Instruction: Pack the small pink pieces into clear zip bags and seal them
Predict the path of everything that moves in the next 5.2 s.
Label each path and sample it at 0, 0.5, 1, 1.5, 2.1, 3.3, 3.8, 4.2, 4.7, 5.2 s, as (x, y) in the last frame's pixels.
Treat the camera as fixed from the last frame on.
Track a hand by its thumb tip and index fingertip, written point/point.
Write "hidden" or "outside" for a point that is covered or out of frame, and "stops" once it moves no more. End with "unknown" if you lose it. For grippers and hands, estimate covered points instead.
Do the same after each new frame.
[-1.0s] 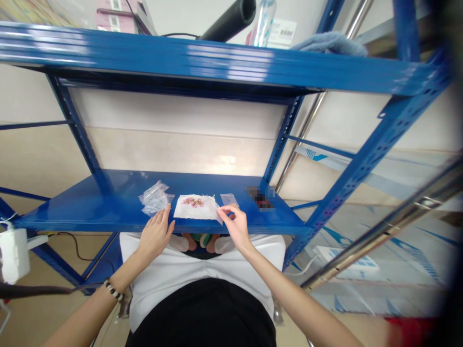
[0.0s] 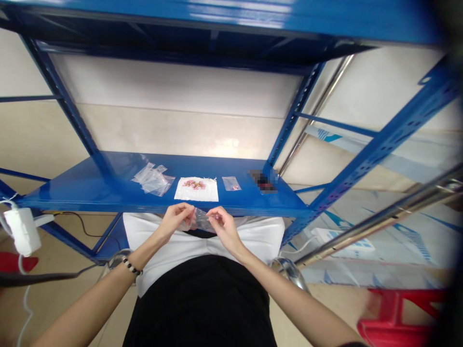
small clear zip bag: (202, 219) (207, 219) (202, 222) (202, 227) (204, 230) (203, 226) (205, 226) (204, 213) (190, 188) (185, 169)
left hand: (194, 207)/(196, 213) (203, 218)/(202, 222) (201, 218)/(198, 224) (203, 218)/(201, 224) (206, 224)/(205, 227) (200, 228)/(201, 231) (203, 227)/(202, 230) (193, 210)/(193, 206) (184, 189)/(185, 191) (180, 166)/(178, 170)
right hand: (210, 216)/(208, 215) (216, 211)/(212, 211) (212, 216)/(208, 215) (205, 218)/(204, 221) (203, 220)/(205, 221) (208, 228)/(208, 227) (207, 226)/(202, 214) (214, 208)/(211, 198) (198, 188)/(196, 171) (209, 176)/(207, 171)

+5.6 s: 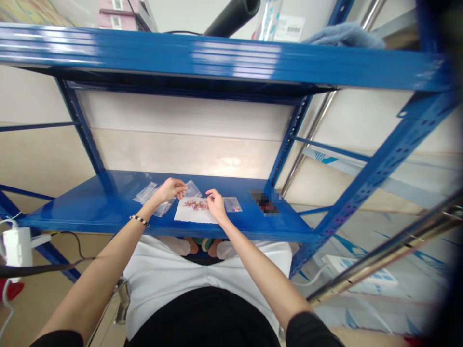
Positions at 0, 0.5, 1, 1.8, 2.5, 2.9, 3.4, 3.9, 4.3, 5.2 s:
small clear zip bag: (190, 190) (194, 192) (196, 191) (142, 191) hidden hidden hidden hidden hidden hidden
small clear zip bag: (232, 204) (232, 204) (232, 204) (232, 204) (230, 203) (231, 203) (207, 247) (205, 248) (201, 253) (202, 260)
left hand: (190, 189)/(187, 191) (196, 191)/(194, 194) (197, 189)/(194, 192) (142, 189)/(137, 183) (200, 225)/(205, 206) (209, 253)/(217, 235) (200, 235)/(202, 247) (202, 246)/(203, 251) (203, 251)/(201, 256) (202, 255)/(202, 261)
right hand: (210, 199)/(205, 195) (210, 199)/(206, 194) (211, 199)/(207, 195) (214, 195)/(209, 193) (235, 205)/(234, 206) (234, 206)/(235, 208) (213, 245)/(213, 248) (209, 249)/(211, 251) (205, 250)/(204, 253) (207, 254)/(208, 258)

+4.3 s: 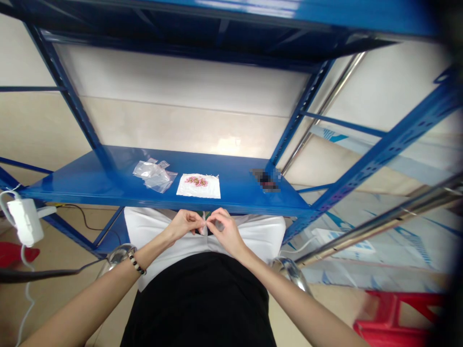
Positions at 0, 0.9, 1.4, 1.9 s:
left hand: (207, 222)/(205, 227) (205, 226)/(206, 231) (209, 231)/(208, 236) (206, 228)/(205, 232)

